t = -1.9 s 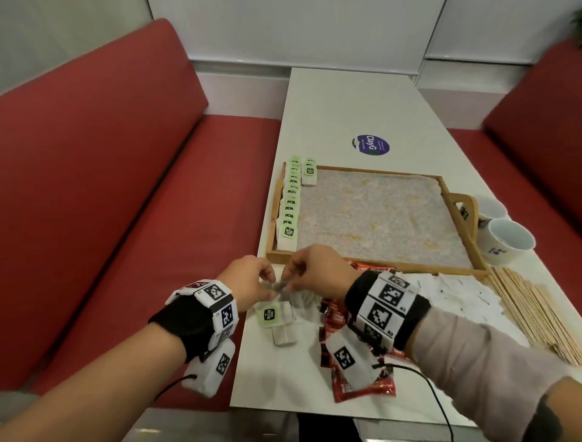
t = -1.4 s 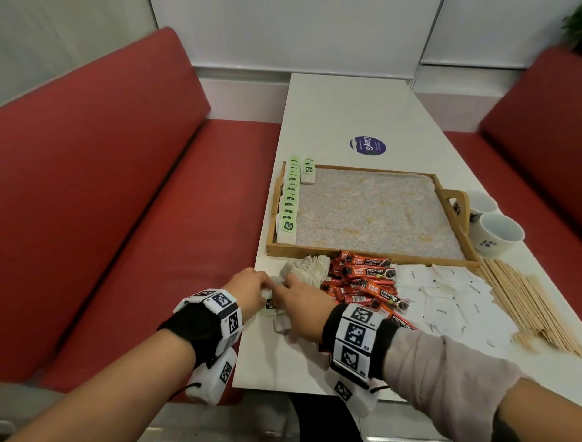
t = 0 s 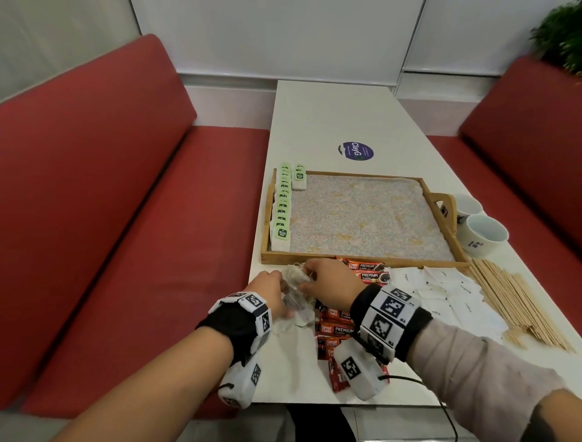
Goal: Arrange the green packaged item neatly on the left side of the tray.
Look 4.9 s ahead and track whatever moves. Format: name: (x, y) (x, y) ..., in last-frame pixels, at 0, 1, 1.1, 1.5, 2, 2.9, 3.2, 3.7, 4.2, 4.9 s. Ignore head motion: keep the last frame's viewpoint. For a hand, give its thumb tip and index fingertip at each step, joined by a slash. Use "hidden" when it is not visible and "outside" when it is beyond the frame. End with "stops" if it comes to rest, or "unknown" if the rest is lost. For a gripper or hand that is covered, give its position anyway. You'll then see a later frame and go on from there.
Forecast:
green-tagged tea bag: hidden hidden hidden hidden hidden (275, 231) (277, 227) (290, 208) (303, 185) (311, 169)
bunch of tea bags: (296, 301) (276, 285) (278, 276) (276, 236) (272, 240) (282, 231) (277, 229) (278, 221) (284, 212) (275, 181)
left hand: (293, 308)/(283, 286) (280, 272)/(280, 267) (278, 255)/(281, 253) (251, 217)/(299, 225) (272, 215)/(293, 217) (283, 209)/(303, 204) (286, 215)/(297, 213) (278, 198)/(297, 204) (292, 190)/(296, 190) (279, 161)/(283, 167)
right hand: (299, 282)/(306, 283) (282, 297)/(283, 292) (284, 285)/(285, 280) (283, 241)/(277, 236) (288, 256)/(268, 235) (283, 243)/(284, 224) (276, 244)/(281, 228) (302, 200)/(290, 200) (305, 181)/(301, 167) (317, 167)/(314, 164)

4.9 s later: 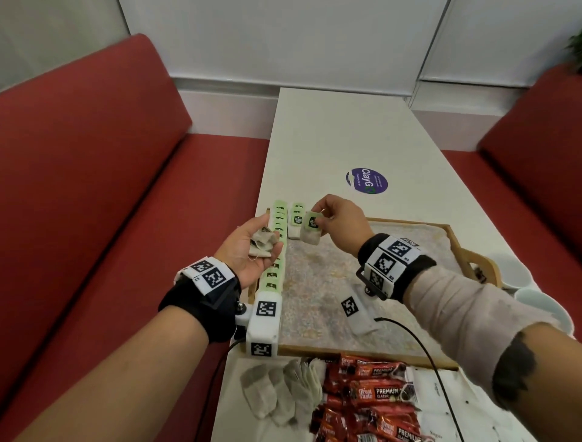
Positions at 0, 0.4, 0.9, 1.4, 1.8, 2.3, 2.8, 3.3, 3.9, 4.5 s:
green-tagged tea bag: (311, 227) (296, 238) (296, 234) (296, 233) (296, 233) (296, 233) hidden hidden hidden hidden
green-tagged tea bag: hidden hidden hidden (272, 228) (271, 222) (283, 209) (301, 224) (297, 244) stops
bunch of tea bags: (263, 243) (263, 228) (262, 231) (262, 231) (260, 226) (265, 237) (259, 232) (253, 233) stops
left hand: (270, 215)/(274, 224) (270, 204)/(270, 214) (268, 206)/(267, 215) (271, 217)/(274, 204) (272, 219)/(269, 203) (274, 220)/(274, 210) (260, 209)/(264, 206) (239, 201)/(263, 207) stops
right hand: (319, 218)/(315, 216) (301, 229)/(298, 224) (301, 223)/(299, 221) (299, 214)/(299, 211) (274, 212)/(286, 226) (288, 199)/(295, 199) (308, 216)/(306, 212) (298, 239)/(299, 231) (302, 241)/(305, 231) (300, 235)/(304, 226)

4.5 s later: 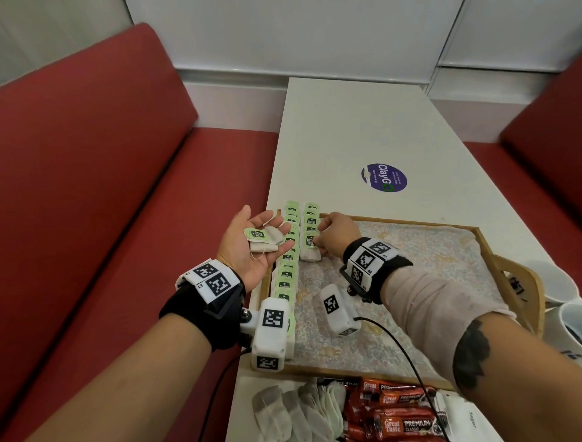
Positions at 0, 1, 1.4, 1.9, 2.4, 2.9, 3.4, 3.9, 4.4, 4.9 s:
green-tagged tea bag: (262, 235) (277, 245) (296, 227) (307, 216) (310, 259) stops
green-tagged tea bag: hidden (278, 258) (281, 251) (273, 246) (271, 243) (270, 241) (271, 248) (278, 238) (290, 230) (286, 219)
left hand: (249, 206)/(276, 213) (253, 200)/(308, 232) (263, 199)/(307, 221) (282, 216)/(284, 215) (278, 213)/(282, 213) (263, 204)/(283, 215) (247, 201)/(289, 220) (251, 216)/(288, 227) (282, 241)/(287, 241) (271, 233)/(271, 225)
right hand: (314, 239)/(319, 229) (265, 248)/(272, 239) (284, 212)/(284, 219) (309, 204)/(313, 205) (307, 250)/(311, 247) (308, 244)/(311, 237) (277, 223)/(277, 225) (283, 225)/(292, 226) (293, 213)/(301, 217) (282, 218)/(289, 214)

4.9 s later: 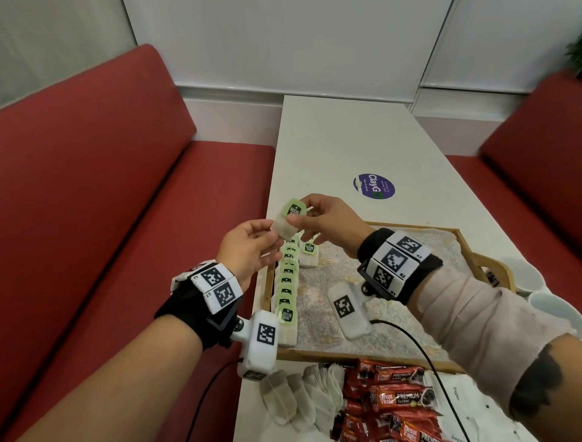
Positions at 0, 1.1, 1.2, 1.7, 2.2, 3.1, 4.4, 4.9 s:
green-tagged tea bag: (289, 219) (293, 232) (295, 232) (312, 247) (310, 259) stops
left hand: (276, 232)/(276, 224) (283, 236)/(284, 228) (288, 237)/(287, 229) (277, 255)/(281, 234) (275, 260)/(280, 237) (279, 259)/(278, 239) outside/(294, 378) (312, 406)/(307, 379)
right hand: (286, 217)/(292, 214) (284, 227)/(288, 230) (285, 229)/(290, 228) (316, 242)/(307, 241) (311, 250)/(311, 246) (303, 257)/(309, 251) (325, 414)/(311, 385) (312, 391)/(311, 373)

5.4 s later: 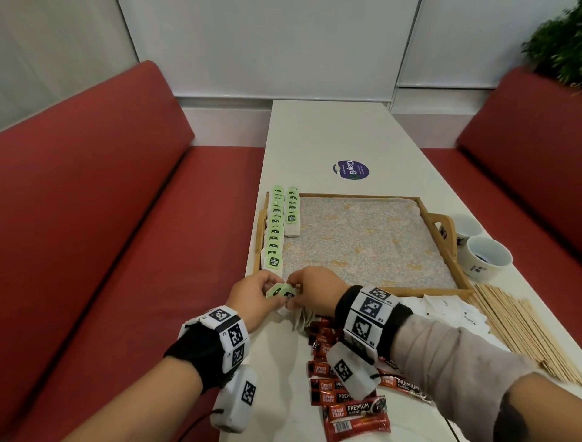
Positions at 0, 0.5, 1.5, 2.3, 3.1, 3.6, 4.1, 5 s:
green-tagged tea bag: hidden (289, 256) (295, 218) (308, 204) (293, 228) (292, 229) (291, 224) hidden
green-tagged tea bag: hidden hidden (278, 216) (260, 192) (262, 186) (263, 191) (274, 190) (289, 233)
left hand: (285, 300)/(284, 288) (290, 245)/(294, 239) (279, 220)/(285, 213) (267, 201)/(268, 194) (268, 196)/(270, 188) (263, 195)/(269, 192) (275, 202)/(277, 191) (260, 201)/(263, 195)
right hand: (287, 305)/(286, 294) (282, 259)/(281, 258) (293, 218)/(304, 222) (317, 209)/(316, 209) (297, 229)/(303, 230) (297, 229)/(303, 231) (281, 186)/(282, 190) (293, 232)/(296, 231)

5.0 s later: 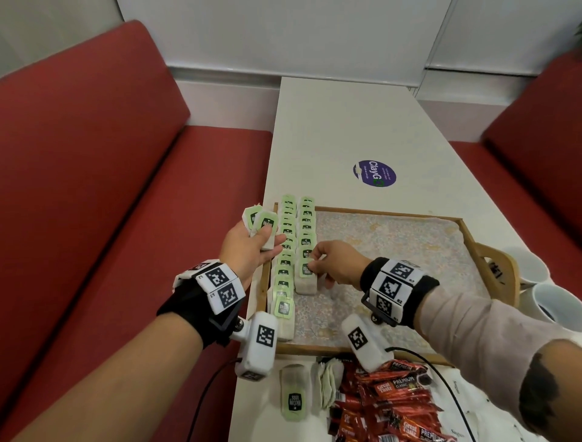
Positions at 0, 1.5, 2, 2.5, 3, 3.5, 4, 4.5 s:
green-tagged tea bag: (266, 229) (283, 234) (307, 243) (309, 286) (309, 279) stops
green-tagged tea bag: (252, 218) (267, 220) (270, 223) (271, 223) (271, 223) (271, 224) (274, 226) (291, 237)
left hand: (268, 225)/(272, 217) (276, 225)/(286, 218) (270, 219)/(281, 222) (269, 220)/(281, 225) (270, 222)/(282, 226) (269, 223)/(281, 227) (272, 223)/(282, 224) (290, 236)/(283, 230)
right hand: (308, 264)/(313, 264) (291, 226)/(296, 229) (316, 228)/(322, 235) (315, 270)/(319, 273) (316, 268)/(318, 271) (316, 301)/(322, 288) (301, 262)/(313, 264) (291, 230)/(301, 236)

